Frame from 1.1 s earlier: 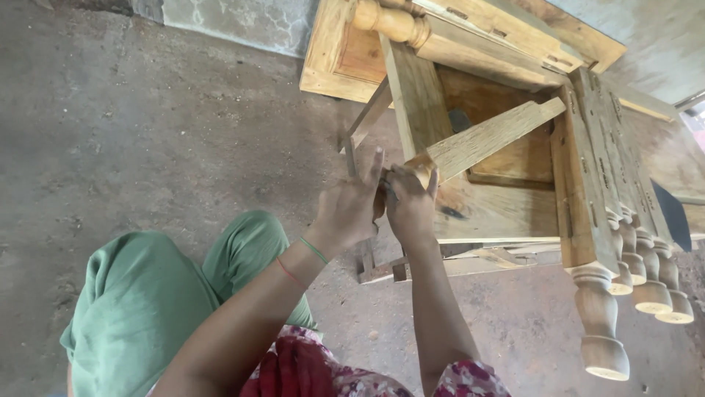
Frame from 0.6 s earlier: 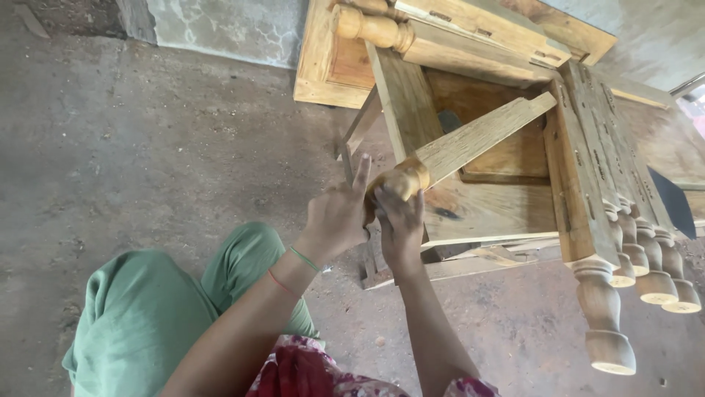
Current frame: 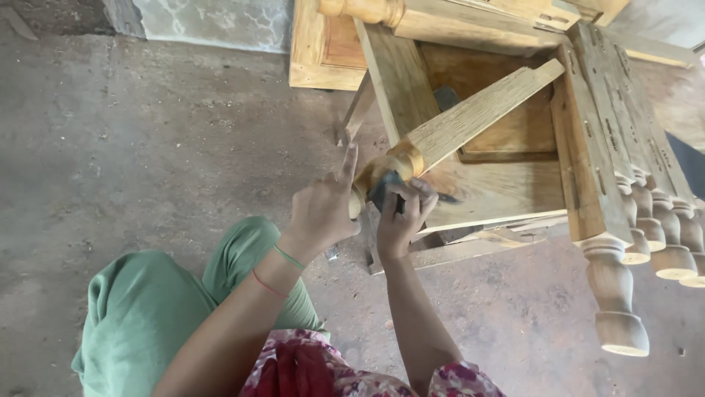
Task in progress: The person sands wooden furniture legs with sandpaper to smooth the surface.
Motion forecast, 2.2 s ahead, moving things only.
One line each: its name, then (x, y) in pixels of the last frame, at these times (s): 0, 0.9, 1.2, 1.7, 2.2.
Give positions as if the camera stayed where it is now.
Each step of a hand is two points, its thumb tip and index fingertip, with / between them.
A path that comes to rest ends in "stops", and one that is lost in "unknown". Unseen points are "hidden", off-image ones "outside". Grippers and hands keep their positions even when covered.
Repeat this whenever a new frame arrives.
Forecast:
small dark sandpaper piece: (387, 190) (360, 160) (362, 147) (356, 151) (347, 147)
left hand: (346, 221)/(350, 141) (339, 210)/(324, 140) (342, 202)/(325, 171) (345, 203)/(327, 169) (340, 189)/(319, 127)
right hand: (390, 186)/(395, 186) (352, 185)/(344, 170) (367, 164)/(353, 156) (368, 159)/(352, 151) (354, 163)/(369, 129)

